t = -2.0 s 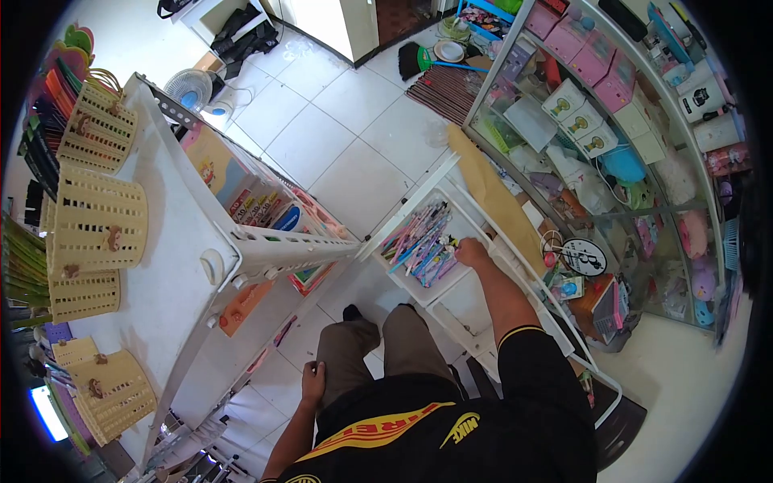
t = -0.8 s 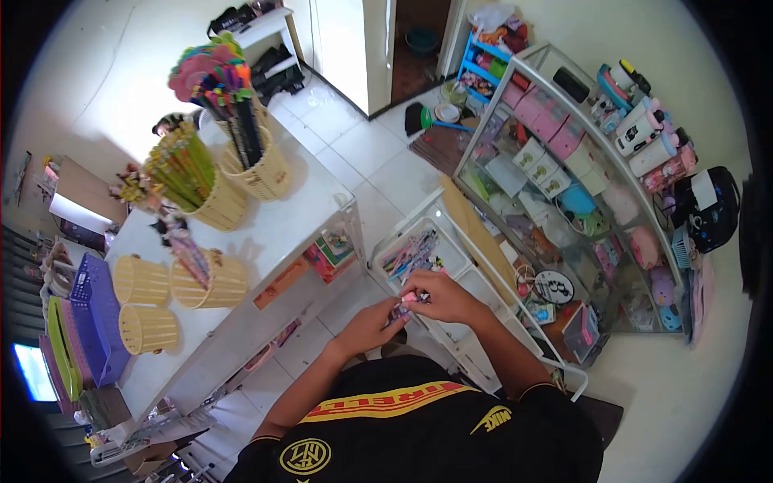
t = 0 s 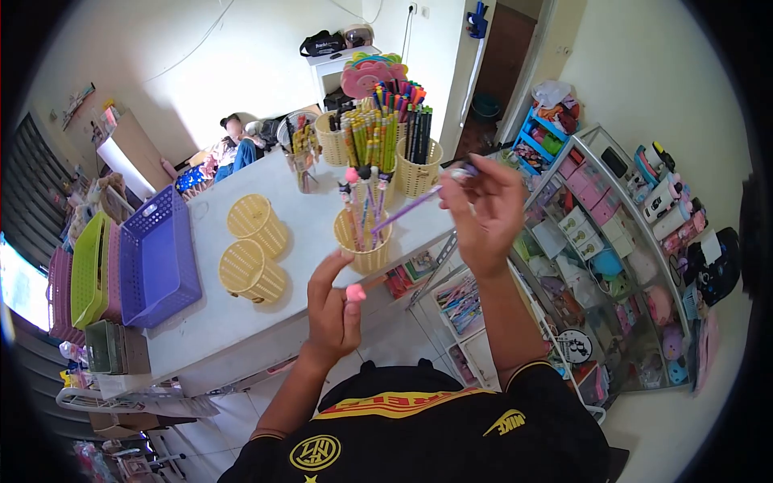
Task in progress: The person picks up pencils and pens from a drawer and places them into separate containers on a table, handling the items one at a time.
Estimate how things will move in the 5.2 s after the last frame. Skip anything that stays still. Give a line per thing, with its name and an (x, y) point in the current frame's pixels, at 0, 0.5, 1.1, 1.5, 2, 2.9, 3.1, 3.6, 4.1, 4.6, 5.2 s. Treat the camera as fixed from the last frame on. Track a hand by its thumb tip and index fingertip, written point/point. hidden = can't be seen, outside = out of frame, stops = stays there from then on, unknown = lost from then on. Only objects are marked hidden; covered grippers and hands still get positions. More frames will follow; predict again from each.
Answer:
purple pen with black character topper: (423, 198) (358, 208) hidden hidden hidden hidden hidden hidden hidden hidden hidden
pink pen with pink character topper: (355, 298) (347, 278) (359, 222) (369, 207) stops
blue pen with white character topper: hidden hidden hidden hidden hidden hidden hidden (483, 308) (451, 300) (461, 217) (379, 212)
purple pen with black character topper: hidden hidden hidden hidden hidden hidden hidden hidden (439, 301) (353, 284) (360, 273)
left hand: (350, 291)/(354, 290) (348, 285)/(344, 285) (368, 263)/(338, 214) (369, 263)/(339, 215) (366, 257)/(335, 210) (342, 397)/(338, 404) (340, 400)/(335, 394) (354, 367)/(347, 370) (442, 298)/(445, 291) (357, 282)/(351, 274) (356, 279)/(350, 271)
right hand: (445, 187)/(473, 156) (352, 288)/(352, 246) (379, 208)/(385, 185) (375, 233)/(391, 202) (449, 248)/(457, 233) (467, 326)/(466, 329) (465, 321)/(467, 325) (478, 312)/(476, 318) (448, 313)/(444, 312) (445, 224)/(471, 180) (390, 208)/(409, 207)

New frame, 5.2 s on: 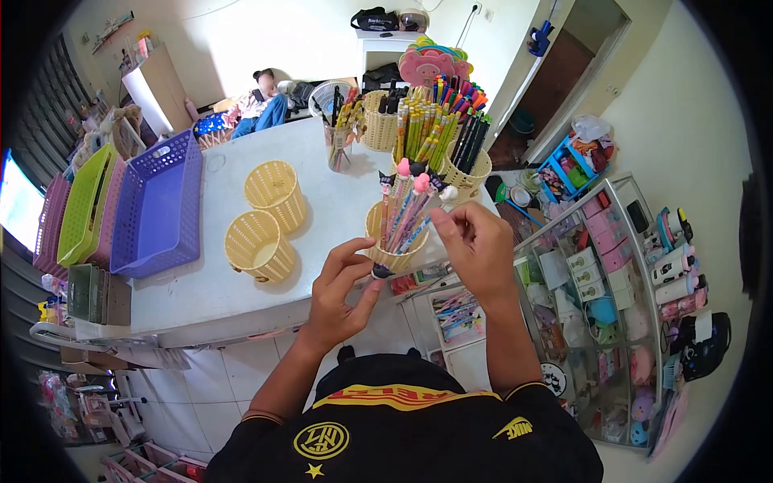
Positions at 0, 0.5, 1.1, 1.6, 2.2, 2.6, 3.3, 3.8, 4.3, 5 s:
purple pen with black character topper: (380, 274) (397, 269) (480, 211) (421, 215) (419, 217) (426, 214) (426, 214) hidden hidden hidden
left hand: (377, 282)/(373, 272) (395, 286)/(391, 268) (402, 266)/(346, 199) (406, 269)/(378, 208) (406, 269)/(378, 209) (408, 269)/(382, 209) (407, 264)/(380, 212) (453, 312)/(472, 269) (449, 279)/(462, 252) (444, 276)/(455, 257)
right hand: (435, 217)/(453, 220) (399, 292)/(409, 267) (522, 202)/(556, 182) (445, 207)/(452, 189) (442, 208)/(448, 182) (455, 213)/(481, 177) (448, 360)/(451, 357) (455, 374)/(453, 376) (455, 330)/(454, 335) (463, 327)/(462, 333)

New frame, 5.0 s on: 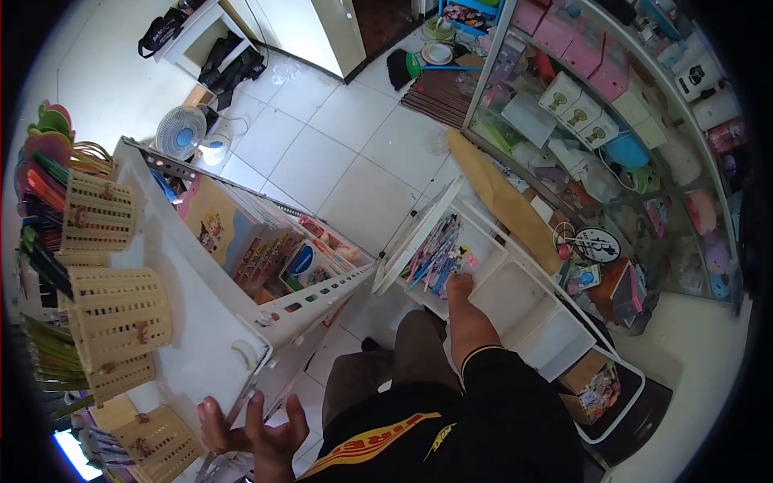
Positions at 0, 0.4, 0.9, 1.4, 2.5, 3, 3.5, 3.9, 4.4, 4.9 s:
pink pen with pink character topper: hidden (457, 264) (263, 471) outside (116, 477) stops
pink pen with pink character topper: hidden (457, 282) outside outside (203, 481) (207, 477) (209, 477) outside hidden (111, 480)
left hand: (276, 400)/(248, 396) (297, 406)/(266, 393) outside outside outside/(190, 465) outside/(195, 462) outside/(199, 464) outside (175, 480)/(132, 450) (193, 472)/(137, 434)
right hand: (454, 272)/(459, 277) (447, 281)/(451, 277) outside outside unknown

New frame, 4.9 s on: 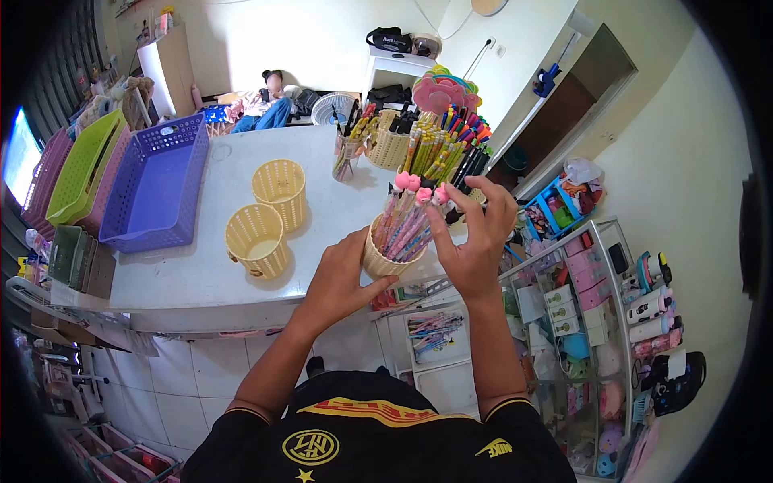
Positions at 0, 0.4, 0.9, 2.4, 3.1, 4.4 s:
purple pen with black character topper: hidden hidden hidden hidden (443, 359) (436, 303)
blue pen with white character topper: hidden hidden hidden hidden (452, 352) (383, 297)
left hand: (392, 281)/(377, 227) (391, 282)/(376, 228) (392, 282)/(376, 226) (444, 295)/(451, 276) (443, 298)/(455, 280) (393, 309)/(396, 297)
right hand: (436, 212)/(452, 191) (422, 214)/(435, 195) (420, 222)/(437, 188) (422, 351)/(425, 355) (446, 352)/(444, 356) (466, 280)/(476, 253)

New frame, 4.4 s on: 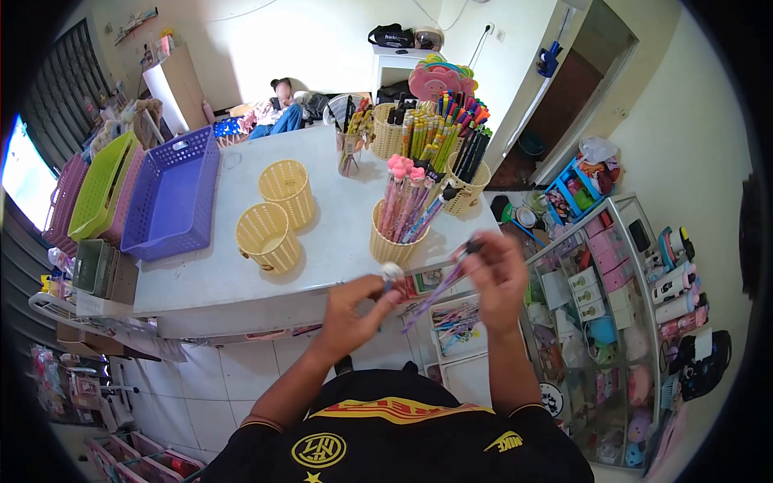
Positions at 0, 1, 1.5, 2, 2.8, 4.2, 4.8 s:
purple pen with black character topper: (441, 286) (426, 213) (426, 213) (426, 213) (426, 213) hidden hidden
blue pen with white character topper: (389, 284) (385, 275) (475, 223) (405, 212) (403, 204) stops
left hand: (398, 294)/(400, 283) (386, 291)/(384, 279) (390, 262)/(358, 207) (395, 264)/(374, 216) (397, 265)/(377, 217) (467, 273)/(473, 251) (466, 276)/(472, 253)
right hand: (467, 261)/(476, 233) (389, 285)/(389, 261) (517, 210)/(543, 195) (420, 206)/(427, 178) (432, 238)/(451, 212) (453, 341)/(451, 347) (463, 321)/(464, 328)

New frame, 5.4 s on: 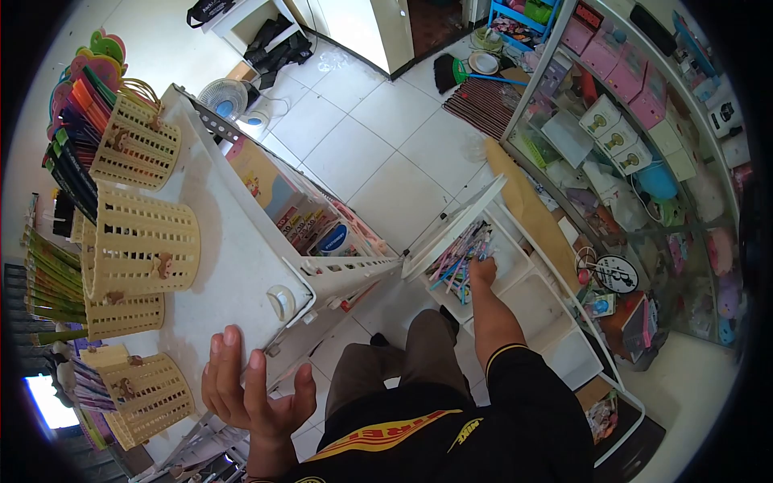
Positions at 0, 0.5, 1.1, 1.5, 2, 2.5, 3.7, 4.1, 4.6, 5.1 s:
blue pen with white character topper: (466, 275) (482, 256) (472, 329) (320, 449) (184, 467) (79, 421) (88, 406) (85, 400) stops
purple pen with black character topper: hidden (485, 250) (461, 319) (283, 446) outside (157, 462) (150, 467) (116, 465) hidden (87, 430)
left hand: (301, 364)/(256, 348) (301, 361)/(253, 348) (338, 417)/(317, 403) (272, 456)/(297, 436) (168, 482)/(171, 470) (156, 466)/(159, 458) (131, 457)/(137, 454) (126, 466)/(122, 456) (99, 408)/(87, 381) (108, 406)/(109, 399)
right hand: (476, 257)/(484, 261) (477, 259)/(480, 262) (470, 320)/(457, 315) (304, 477)/(299, 453) outside/(170, 479) unknown

